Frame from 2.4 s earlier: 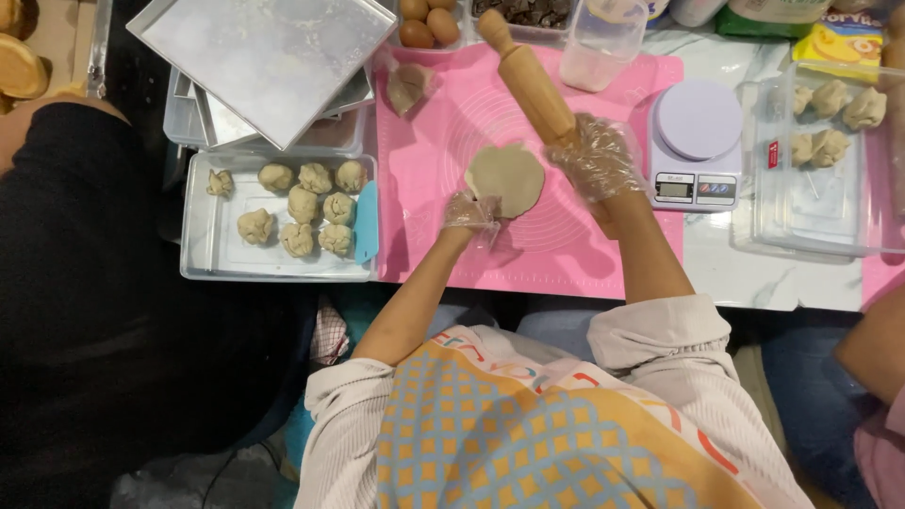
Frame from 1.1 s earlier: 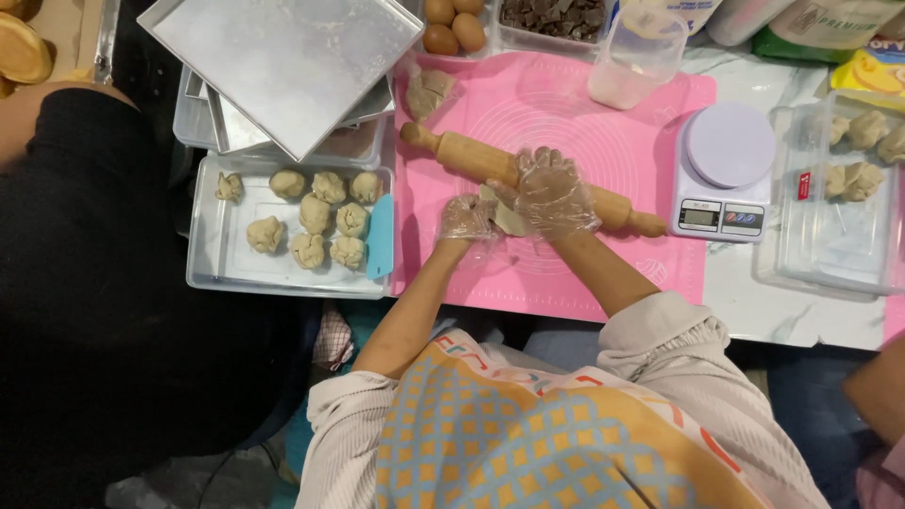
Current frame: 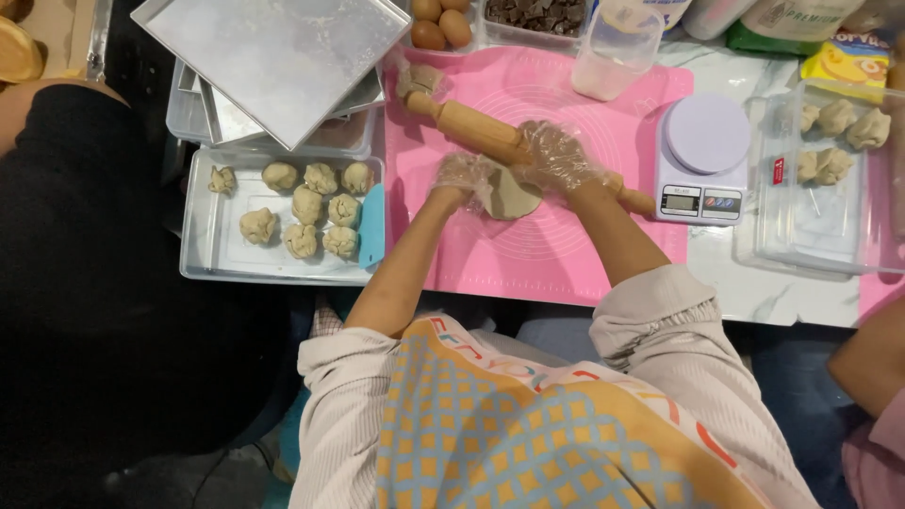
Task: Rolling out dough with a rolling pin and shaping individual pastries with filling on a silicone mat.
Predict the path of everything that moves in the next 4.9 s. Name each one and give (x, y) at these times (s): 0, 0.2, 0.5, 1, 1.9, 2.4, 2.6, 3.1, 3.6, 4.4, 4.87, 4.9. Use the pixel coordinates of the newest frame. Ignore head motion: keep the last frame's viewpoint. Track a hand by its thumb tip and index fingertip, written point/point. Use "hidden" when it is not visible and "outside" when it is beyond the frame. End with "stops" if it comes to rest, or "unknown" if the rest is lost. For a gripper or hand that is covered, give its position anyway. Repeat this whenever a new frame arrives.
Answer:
wooden rolling pin: (532, 153) (547, 135) (536, 148) (524, 165) (531, 145) (559, 126) (529, 159) (524, 167) (519, 165) (593, 129) (644, 154) (643, 151)
left hand: (489, 167)/(485, 169) (509, 164)/(498, 166) (505, 193)/(493, 195) (494, 183)/(490, 190) (490, 185)/(486, 190) (493, 179)/(480, 179) (497, 200)/(483, 199) (487, 199)/(485, 202) (486, 197)/(483, 197) stops
right hand: (511, 176)/(527, 140) (531, 162)/(557, 142) (522, 173)/(544, 146) (500, 175)/(518, 145) (488, 140)/(519, 134) (537, 152)/(559, 128) (510, 178)/(526, 148) (481, 166)/(504, 129) (478, 170)/(502, 140) (558, 136)/(595, 104) (625, 136)/(679, 115) (623, 134)/(676, 114)

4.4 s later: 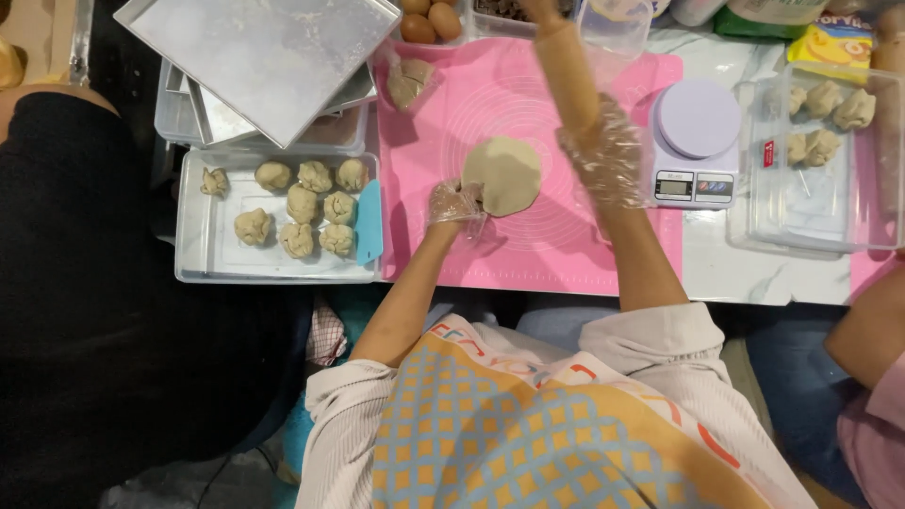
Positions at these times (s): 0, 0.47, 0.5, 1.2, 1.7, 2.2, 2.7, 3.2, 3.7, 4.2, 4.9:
wooden rolling pin: (587, 120) (636, 143) stops
round piece of pastry dough: (502, 175) (503, 176) (501, 175) (507, 177) (506, 168) (505, 169) (505, 168) (510, 172) (505, 179) (511, 180) (515, 192)
small square of dark chocolate: hidden hidden hidden hidden hidden hidden hidden (532, 117) (505, 176) (506, 180) (515, 197)
left hand: (488, 194)/(480, 191) (486, 191)/(476, 189) (487, 192)/(476, 188) (487, 190)/(485, 195) (489, 179)/(491, 186) (489, 180)/(489, 187) (490, 179)/(492, 186) (474, 181)/(470, 159) (473, 198)/(477, 175) (488, 177)/(483, 176) (508, 206)/(506, 197)
right hand: (552, 128)/(588, 95) (617, 126)/(670, 104) (615, 124)/(667, 103) outside outside outside outside (539, 110)/(530, 102) (507, 173)/(500, 171) (535, 168)/(532, 154) (523, 179)/(522, 176)

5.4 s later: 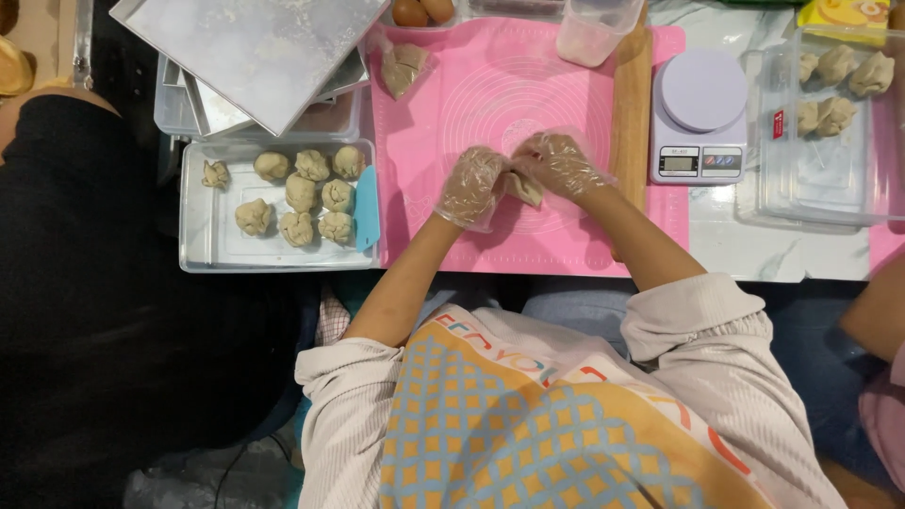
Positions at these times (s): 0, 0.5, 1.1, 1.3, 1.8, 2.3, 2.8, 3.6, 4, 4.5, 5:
round piece of pastry dough: (519, 182) (530, 170) (532, 184) (531, 185) (517, 197) (507, 201) (510, 202) (510, 200) (508, 205) stops
left hand: (513, 173)/(511, 165) (514, 181)/(513, 180) (509, 191)/(512, 180) (513, 188)/(512, 177) (516, 194)/(513, 189) (474, 182)/(484, 173) (497, 185)/(493, 182) (499, 217)/(497, 182) (513, 231)/(503, 179) (511, 236)/(507, 192) (503, 218)/(503, 193)
right hand: (520, 164)/(516, 157) (557, 183)/(550, 168) (542, 203)/(547, 164) (534, 204)/(540, 168) (517, 210)/(519, 179) (517, 207)/(520, 187) (517, 207)/(519, 194) (528, 204)/(527, 193) (521, 207)/(517, 197) (517, 230)/(508, 186) (521, 219)/(516, 189)

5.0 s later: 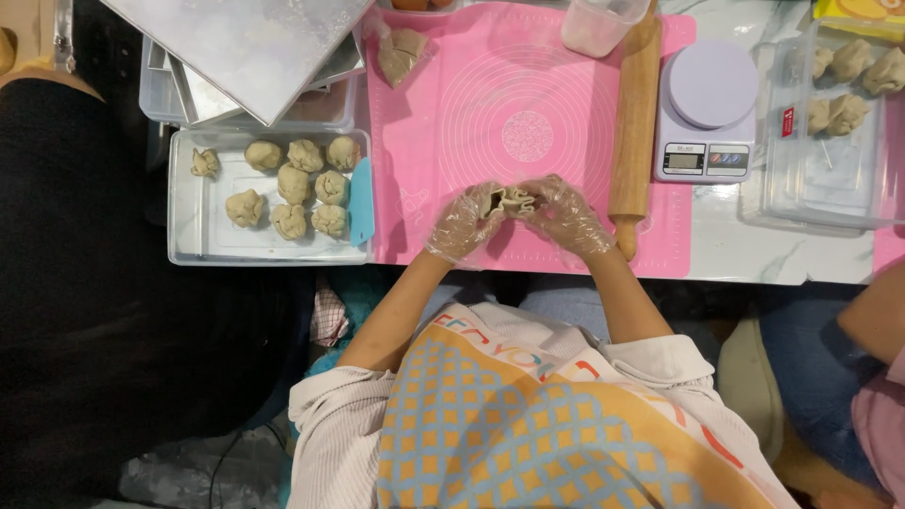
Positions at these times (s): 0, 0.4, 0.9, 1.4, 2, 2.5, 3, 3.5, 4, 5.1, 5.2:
left hand: (503, 213)/(503, 187) (502, 230)/(509, 195) (506, 212)/(506, 198) (510, 209)/(506, 203) (504, 206)/(505, 198) (501, 199)/(502, 194) (482, 192)/(486, 183) (485, 174)/(514, 173) (504, 179)/(515, 177) (509, 185)/(518, 181) (502, 178)/(510, 173)
right hand: (521, 215)/(517, 184) (518, 213)/(515, 192) (522, 217)/(517, 192) (514, 206)/(512, 196) (530, 203)/(524, 194) (528, 207)/(520, 202) (512, 208)/(512, 203) (514, 207)/(516, 203) (504, 208)/(515, 190) (515, 218)/(518, 208) (499, 214)/(501, 208)

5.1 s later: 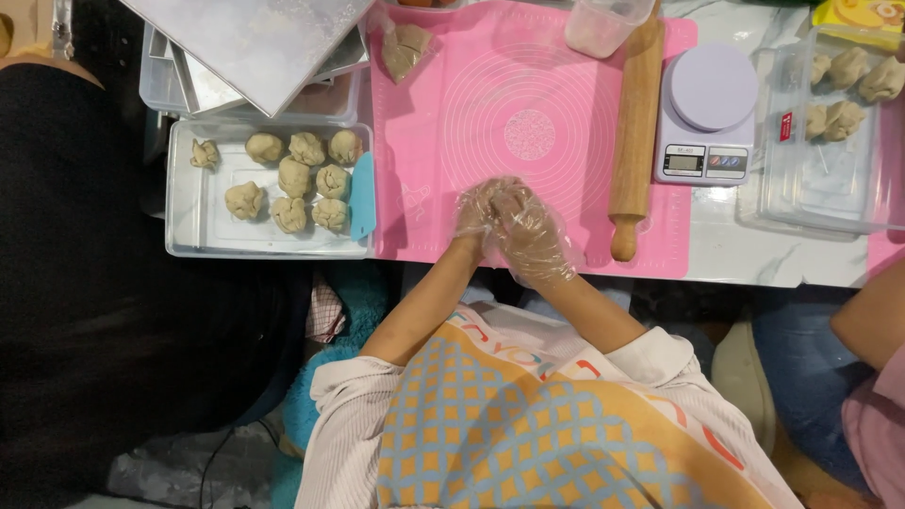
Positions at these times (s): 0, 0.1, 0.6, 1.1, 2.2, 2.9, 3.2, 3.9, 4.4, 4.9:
round piece of pastry dough: (496, 208) (494, 206) (494, 201) (485, 201) (512, 197) (506, 188) (497, 181) (499, 178) (508, 165) (503, 168)
left hand: (508, 185)/(516, 181) (501, 178)/(509, 173) (499, 178)/(504, 166) (477, 168)/(498, 174) (480, 191)/(499, 160) (472, 193)/(468, 163) (458, 193)/(457, 165) (478, 171)/(493, 141) (481, 170)/(489, 142) (493, 154)/(503, 148)
right hand: (514, 218)/(516, 207) (498, 213)/(500, 207) (497, 210)/(498, 205) (488, 204)/(494, 199) (547, 165)/(524, 145) (490, 190)/(499, 171) (485, 189)/(493, 164) (500, 166)/(492, 148) (507, 181)/(509, 146) (496, 183)/(506, 146)

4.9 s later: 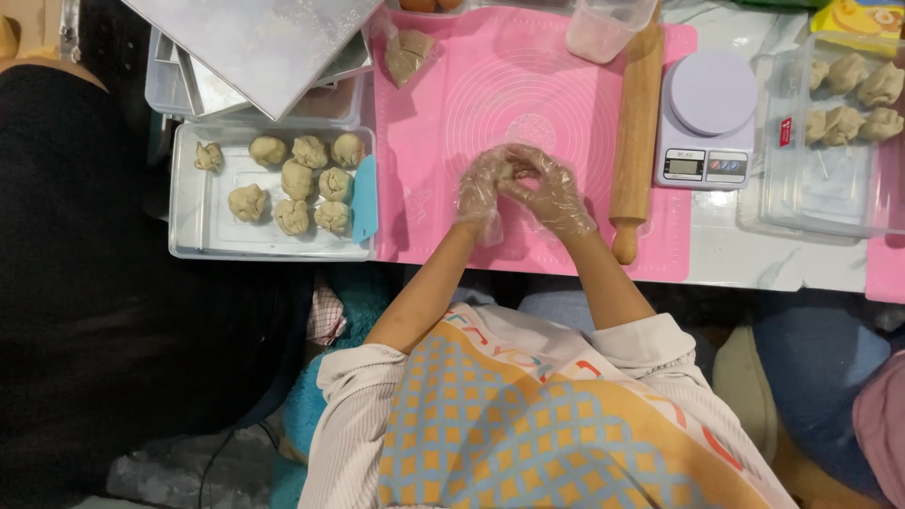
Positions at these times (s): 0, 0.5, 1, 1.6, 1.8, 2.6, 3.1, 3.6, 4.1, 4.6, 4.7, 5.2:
round piece of pastry dough: (505, 173) (492, 184) (480, 177) (489, 186) (487, 187) (499, 180) (510, 182) (511, 184) (502, 183) (470, 163) (445, 149) (445, 145)
left hand: (495, 159)/(504, 154) (494, 159)/(503, 156) (473, 151)/(488, 153) (491, 154)/(495, 151) (487, 160)/(501, 164) (525, 172)/(519, 168) (532, 170)/(522, 163) (529, 174)/(523, 168) (518, 170)/(512, 167) (491, 155)/(486, 146) (467, 141)/(464, 133) (466, 129)/(460, 128)
right hand: (497, 187)/(507, 152) (498, 189)/(497, 179) (495, 194)/(496, 186) (494, 192)/(494, 182) (497, 194)/(497, 190) (518, 189)/(521, 181) (518, 192)/(525, 186) (519, 197)/(523, 188) (515, 196)/(520, 185) (589, 143)/(590, 136) (641, 69)/(638, 67) (598, 4)/outside

